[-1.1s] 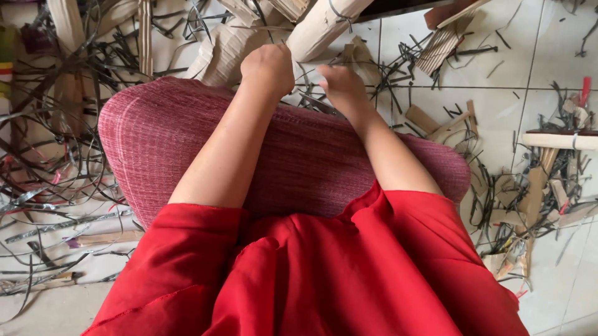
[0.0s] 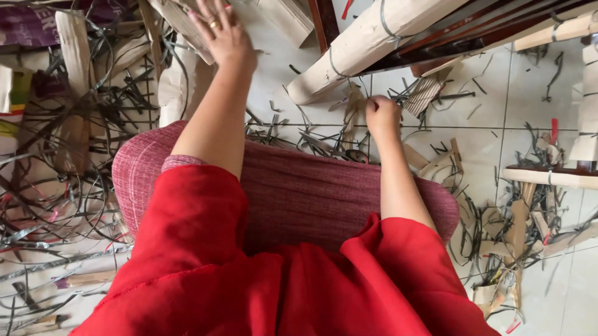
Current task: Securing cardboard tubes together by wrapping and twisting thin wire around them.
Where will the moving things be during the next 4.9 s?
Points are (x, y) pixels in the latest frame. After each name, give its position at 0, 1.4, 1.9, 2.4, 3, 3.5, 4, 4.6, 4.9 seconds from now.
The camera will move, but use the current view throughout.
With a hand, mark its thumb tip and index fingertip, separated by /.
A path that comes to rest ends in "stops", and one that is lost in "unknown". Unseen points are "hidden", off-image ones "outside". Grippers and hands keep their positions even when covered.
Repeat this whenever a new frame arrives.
short dark tying strip: (363, 90) (330, 102) (325, 112) (326, 102) (321, 96) (312, 98) (314, 107) (312, 92) (326, 107)
wide crumpled cardboard piece: (182, 86) (199, 89) stops
left hand: (252, 52)/(233, 1) (261, 108)/(265, 113) (322, 115)/(323, 111) (313, 108)/(318, 100) (315, 102)/(314, 88) (311, 99)/(308, 95) (302, 98)/(303, 106) (289, 79)/(288, 88) (320, 106)/(319, 103)
right hand: (371, 102)/(365, 105) (333, 109)/(331, 105) (323, 123)/(324, 123) (324, 109)/(325, 108) (319, 110)/(313, 107) (318, 110)/(315, 110) (324, 110)/(325, 110) (338, 103)/(338, 104) (329, 118)/(335, 122)

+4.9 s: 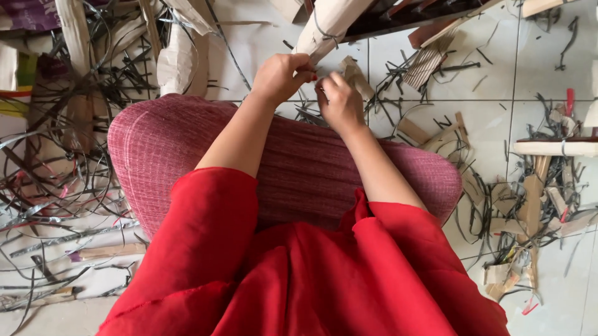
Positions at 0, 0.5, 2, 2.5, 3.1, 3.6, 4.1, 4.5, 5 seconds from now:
short dark tying strip: (315, 75) (314, 70) (306, 63) (302, 62) (302, 74) (302, 71) (309, 79) (299, 71) (301, 67)
black-handled metal scissors: (312, 118) (312, 118) (312, 118) (312, 118) (312, 118) (312, 118) (312, 118) (321, 118) (332, 100)
left hand: (310, 74)/(309, 72) (312, 79)/(310, 80) (300, 67)/(298, 74) (298, 66)/(288, 47) (294, 74)/(293, 69) (295, 76)/(294, 75) (304, 79)/(302, 74) (298, 80)/(297, 80) (293, 81)/(291, 79)
right hand: (319, 85)/(325, 88) (320, 73)/(320, 70) (316, 74)/(313, 67) (316, 72)/(308, 72) (315, 75)/(307, 74) (315, 73)/(314, 73) (312, 94)/(314, 94) (323, 124)/(327, 114) (343, 108)/(346, 98)

